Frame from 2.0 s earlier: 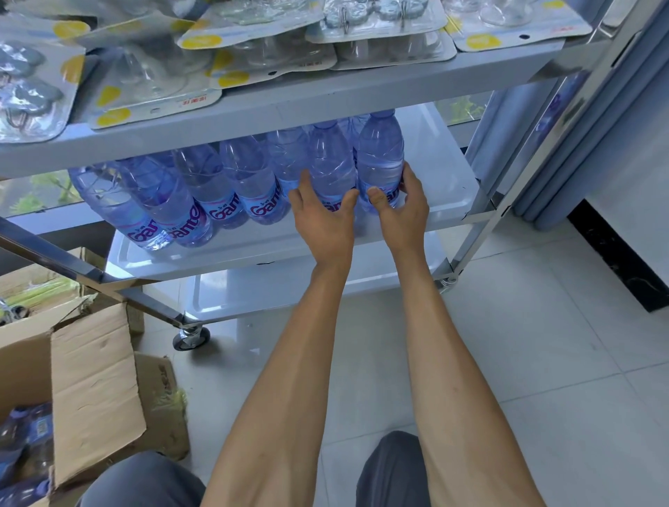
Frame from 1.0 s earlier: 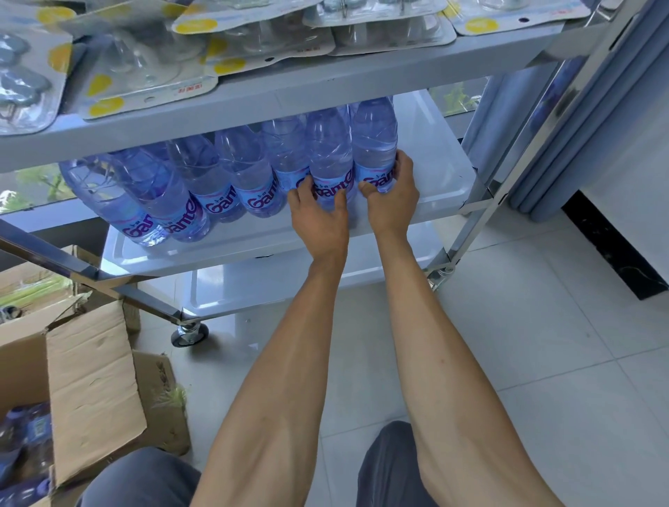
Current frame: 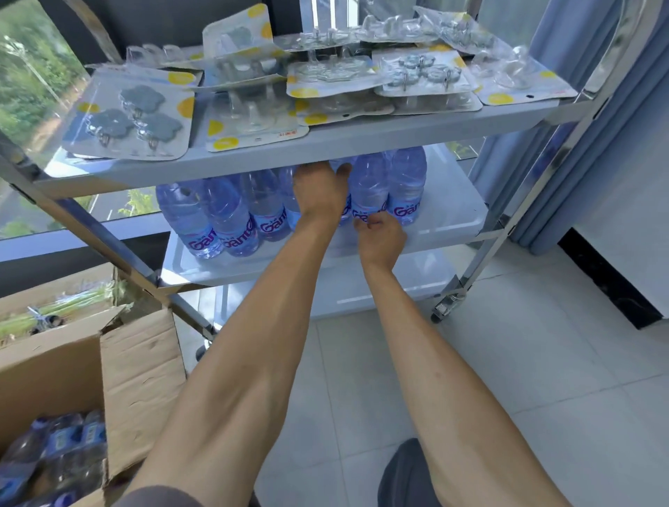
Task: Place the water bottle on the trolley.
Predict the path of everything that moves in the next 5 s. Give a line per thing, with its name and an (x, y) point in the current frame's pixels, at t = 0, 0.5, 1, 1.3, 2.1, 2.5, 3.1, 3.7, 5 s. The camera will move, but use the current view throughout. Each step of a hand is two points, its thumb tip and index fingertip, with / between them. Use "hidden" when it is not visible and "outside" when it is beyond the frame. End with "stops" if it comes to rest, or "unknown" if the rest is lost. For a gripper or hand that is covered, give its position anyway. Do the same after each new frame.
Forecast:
left hand: (344, 162)/(321, 159) (337, 166)/(319, 157) (340, 183)/(327, 168) (302, 193)/(280, 195) (266, 217)/(260, 224) (306, 225)/(289, 232) (205, 289)/(205, 286) outside (86, 439)/(62, 431)
right hand: (357, 220)/(361, 224) (367, 215)/(382, 215) (353, 223)/(365, 221) (334, 225)/(344, 222) (354, 219)/(366, 219) (373, 213)/(406, 213) (304, 292)/(311, 277) (1, 473)/(5, 438) (129, 438)/(144, 427)

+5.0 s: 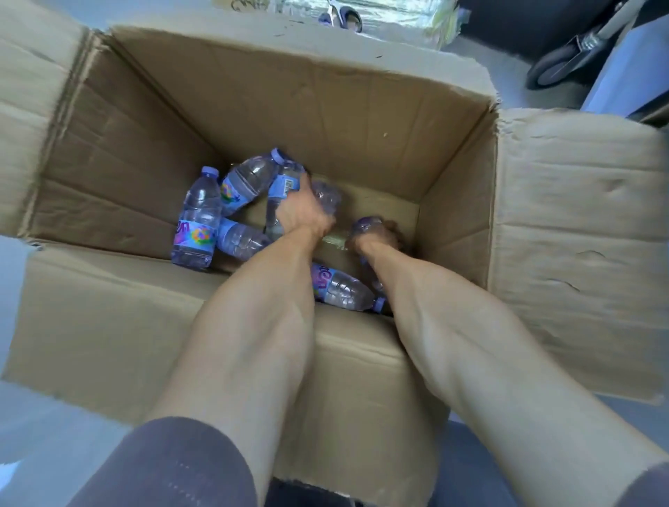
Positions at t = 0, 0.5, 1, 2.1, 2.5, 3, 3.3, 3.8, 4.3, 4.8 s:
Ganten water bottle: (319, 199) (241, 184) hidden hidden hidden hidden hidden hidden hidden hidden
Ganten water bottle: (370, 238) (357, 210) hidden hidden hidden hidden hidden hidden hidden hidden
left hand: (324, 213)/(304, 186) (229, 147)/(170, 154) unknown
right hand: (355, 241)/(366, 237) (337, 173)/(385, 148) unknown

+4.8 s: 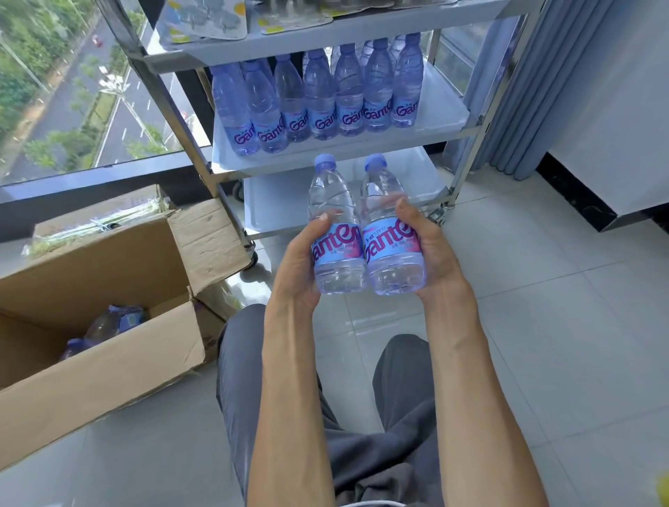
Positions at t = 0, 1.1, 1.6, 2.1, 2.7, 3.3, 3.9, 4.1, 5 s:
Ganten water bottle: (336, 228) (338, 225) (358, 200) (427, 92) (357, 22) (461, 20) (467, 34) (462, 30) (466, 40)
Ganten water bottle: (390, 229) (389, 230) (413, 219) (455, 141) (408, 86) (478, 65) (470, 65) (452, 64) (458, 42)
left hand: (335, 221)/(347, 219) (329, 225)/(350, 227) (359, 219)/(338, 216) (407, 146)/(392, 141) (380, 103)/(361, 100) (432, 100)/(412, 99) (443, 97)/(416, 88) (437, 96)/(412, 89) (433, 88)/(415, 88)
right hand: (386, 203)/(360, 210) (381, 214)/(371, 216) (406, 218)/(403, 210) (437, 163)/(447, 149) (405, 119)/(416, 105) (461, 102)/(474, 86) (462, 77)/(474, 62) (442, 76)/(456, 57) (426, 126)/(425, 104)

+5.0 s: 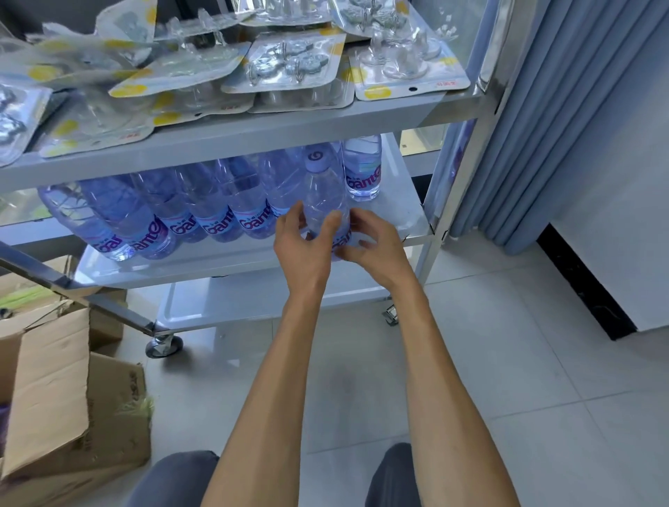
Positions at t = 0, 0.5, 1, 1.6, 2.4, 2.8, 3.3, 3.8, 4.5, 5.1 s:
Ganten water bottle: (282, 183) (282, 183) (283, 186) (284, 186) (284, 188) (287, 188) (309, 185) (285, 188) stops
Ganten water bottle: (327, 181) (327, 181) (327, 181) (327, 181) (326, 183) (352, 181) (366, 180) (328, 184) stops
Ganten water bottle: (325, 199) (371, 186) (364, 175) (362, 161) (362, 163) (362, 163) (362, 163) (362, 163) (362, 163) hidden
left hand: (335, 212)/(317, 203) (282, 208)/(271, 209) (296, 196)/(278, 201) (295, 197)/(275, 200) (302, 202)/(275, 201) (306, 203)/(273, 201) (327, 201)/(298, 206) (305, 203)/(273, 202) (146, 321)/(140, 309) outside
right hand: (336, 252)/(341, 218) (363, 218)/(380, 197) (356, 200)/(381, 173) (353, 175)/(377, 157) (326, 204)/(344, 180) (350, 204)/(368, 182) (361, 205)/(380, 184) (327, 207)/(347, 182) (258, 304)/(258, 282) (51, 394)/(55, 371)

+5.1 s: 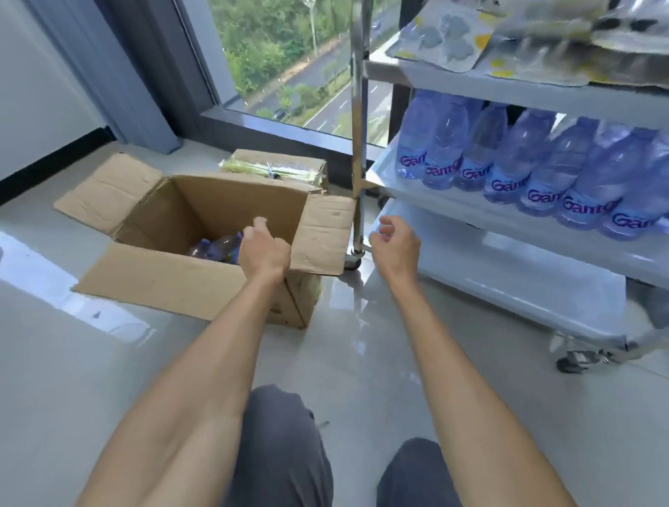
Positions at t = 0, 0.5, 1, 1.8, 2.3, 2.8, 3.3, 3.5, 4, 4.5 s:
Ganten water bottle: hidden (200, 267) (200, 267) (200, 267) (200, 262) (204, 264) (217, 272) (219, 264) (202, 215) (190, 74)
Ganten water bottle: hidden (257, 289) (257, 289) (257, 289) (257, 289) (257, 289) (253, 288) (247, 262) (233, 199) (183, 17)
left hand: (271, 241)/(262, 220) (185, 230)/(186, 222) (183, 215)/(181, 214) (181, 235)/(178, 233) (198, 259)/(183, 252) (201, 266)/(187, 253) (210, 270)/(199, 258) (211, 260)/(201, 250) (191, 199)/(185, 195) (151, 12)/(162, 28)
right hand: (378, 235)/(380, 223) (237, 217)/(246, 207) (236, 231)/(246, 228) (212, 256)/(222, 257) (238, 285)/(245, 286) (245, 278)/(252, 280) (242, 277)/(246, 277) (241, 267)/(257, 254) (229, 190)/(251, 209) (173, 10)/(201, 60)

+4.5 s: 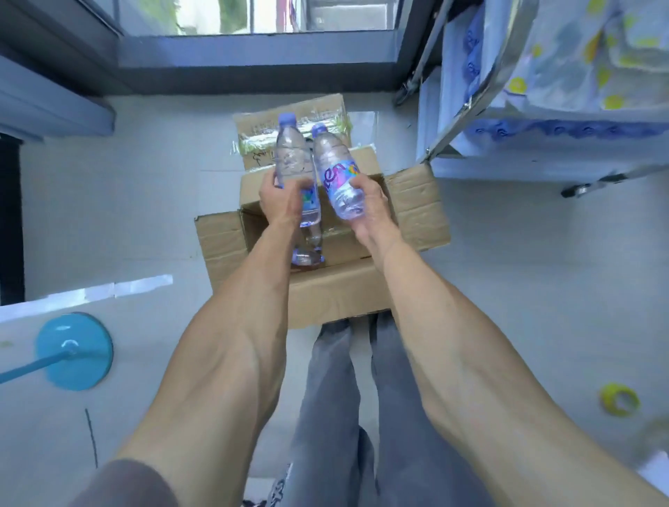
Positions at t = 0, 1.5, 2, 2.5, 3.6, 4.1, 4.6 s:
Ganten water bottle: (296, 170) hidden hidden hidden outside outside outside
Ganten water bottle: (338, 175) hidden hidden hidden hidden outside outside

